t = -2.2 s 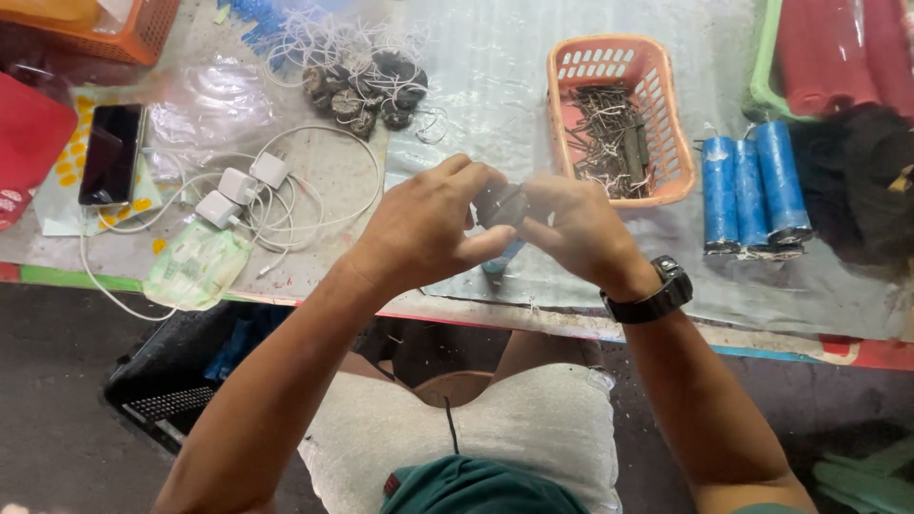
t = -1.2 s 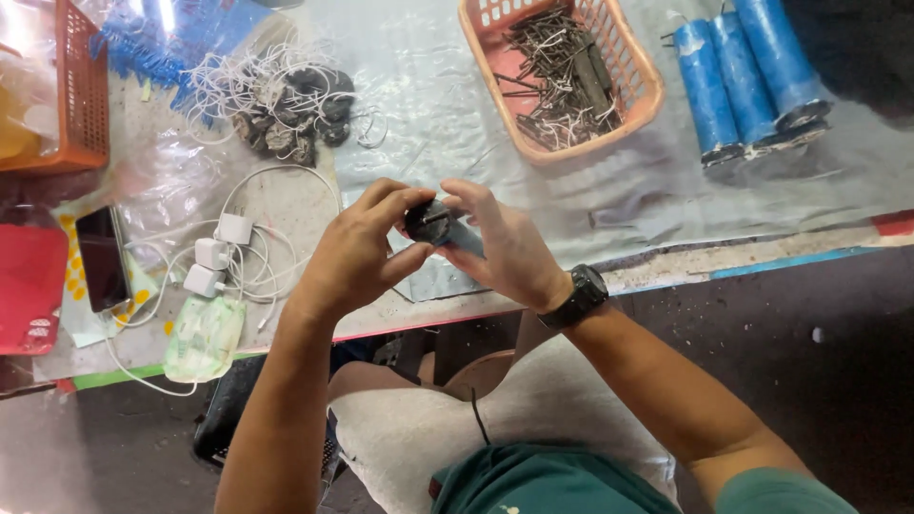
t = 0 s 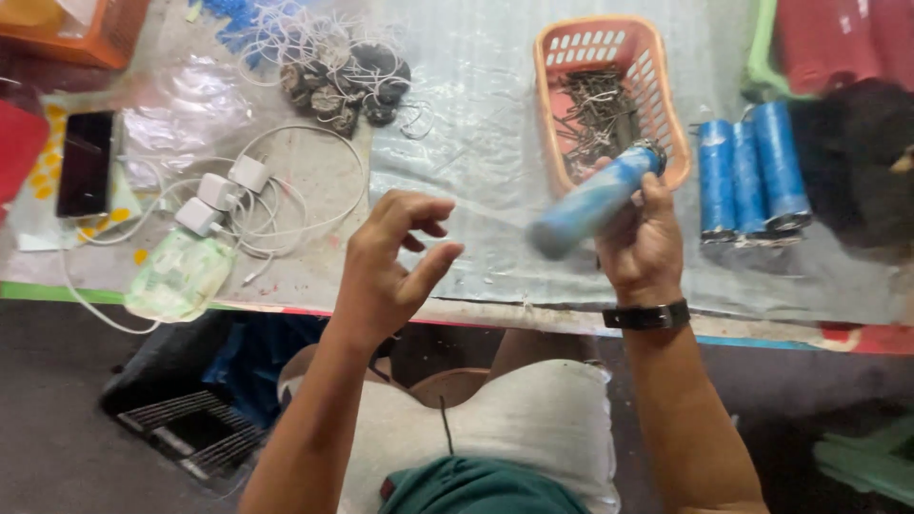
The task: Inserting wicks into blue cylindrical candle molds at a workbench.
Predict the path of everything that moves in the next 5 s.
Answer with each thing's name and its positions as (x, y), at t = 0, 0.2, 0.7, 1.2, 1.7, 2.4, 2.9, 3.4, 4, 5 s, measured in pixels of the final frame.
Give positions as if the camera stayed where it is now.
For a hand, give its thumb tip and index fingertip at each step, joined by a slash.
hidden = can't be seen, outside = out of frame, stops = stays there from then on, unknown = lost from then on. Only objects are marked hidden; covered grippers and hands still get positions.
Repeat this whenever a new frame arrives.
blue cylindrical candle mold with wick: (597, 200) (649, 213) (636, 214) (626, 212) (530, 250) (503, 266) (498, 246) (512, 244) (512, 261) (616, 235)
left hand: (468, 250)/(456, 206) (494, 286)/(494, 264) (527, 266)/(519, 248) (498, 240)/(487, 241) (507, 230)/(492, 219) (482, 221)/(462, 221) (509, 212)/(499, 212) (508, 227)/(497, 230) (505, 235)/(501, 237) (583, 118)/(583, 107)
right hand: (639, 179)/(641, 163) (667, 195)/(631, 171) (716, 210)/(738, 177) (686, 214)/(718, 182) (536, 242)/(516, 243) (484, 235)/(491, 231) (504, 213)/(506, 218) (524, 237)/(526, 246) (520, 251)/(528, 238) (625, 255)/(608, 255)

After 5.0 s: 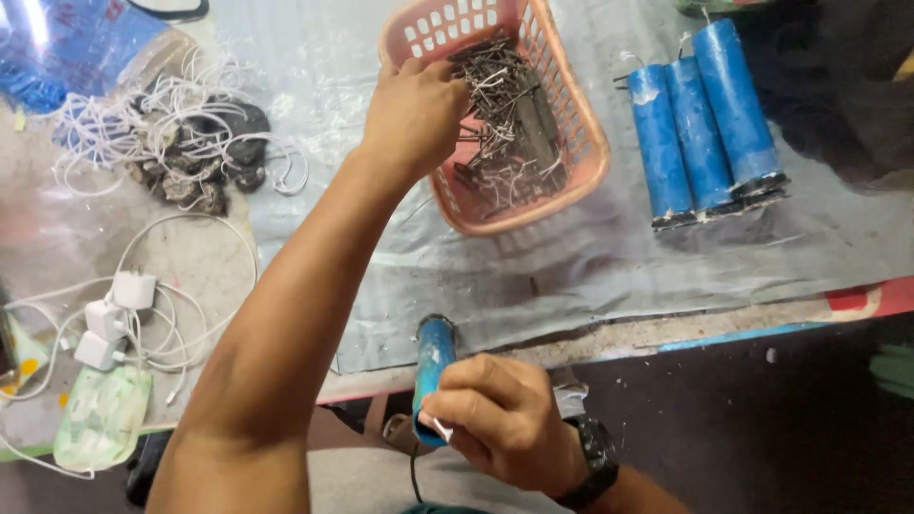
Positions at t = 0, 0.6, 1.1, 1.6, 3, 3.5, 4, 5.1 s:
blue cylindrical candle mold with wick: (433, 377) (476, 325) (479, 318) (479, 311) (413, 361) (370, 381) (349, 394) (381, 352)
thin metal wick pin: hidden hidden hidden hidden (418, 269) (375, 329) hidden (351, 378)
left hand: (449, 128)/(447, 113) (451, 89)/(438, 75) (458, 30)/(449, 46) (481, 91)/(473, 94) (403, 266)/(404, 251) (353, 326)/(357, 333) (298, 342)/(297, 335) (345, 391)/(330, 411)
right hand: (436, 419)/(427, 409) (473, 371)/(461, 376) (469, 360)/(468, 369) (477, 357)/(465, 361) (415, 335)/(421, 332) (361, 351)/(367, 350) (345, 369)/(354, 367) (382, 321)/(392, 321)

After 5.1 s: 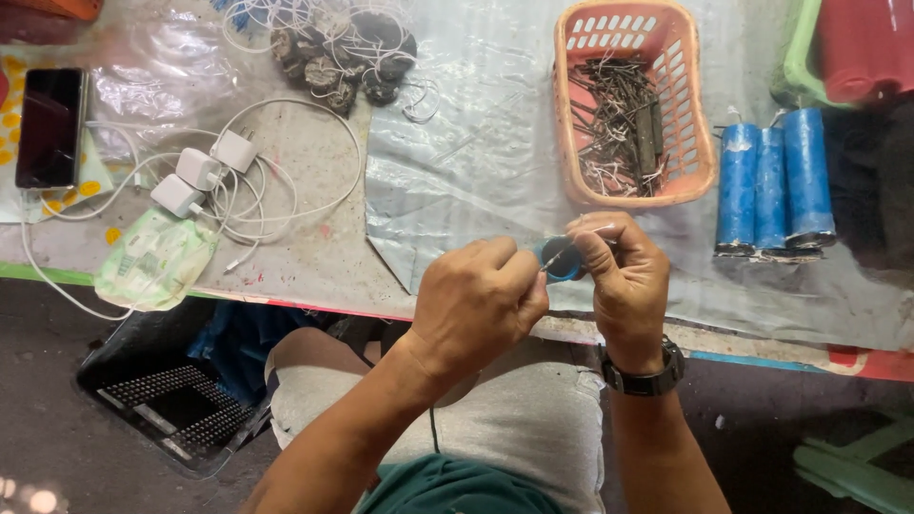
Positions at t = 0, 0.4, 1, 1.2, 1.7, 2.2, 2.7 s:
blue cylindrical candle mold with wick: (558, 258) (555, 263) (549, 290) (558, 289) (535, 276) (510, 287) (505, 288)
thin metal wick pin: (550, 264) (552, 274) (554, 287) (562, 289) (529, 284) (510, 291) (507, 287)
left hand: (540, 274)/(515, 290) (541, 277)/(517, 291) (536, 302)/(542, 332) (548, 303)/(552, 331) (523, 312)/(529, 301) (501, 311)/(504, 331) (496, 308)/(504, 322)
right hand: (584, 228)/(572, 236) (563, 250)/(568, 249) (616, 255)/(608, 244) (585, 302)/(576, 248) (519, 288)/(561, 245) (498, 289)/(531, 259) (497, 289)/(514, 267)

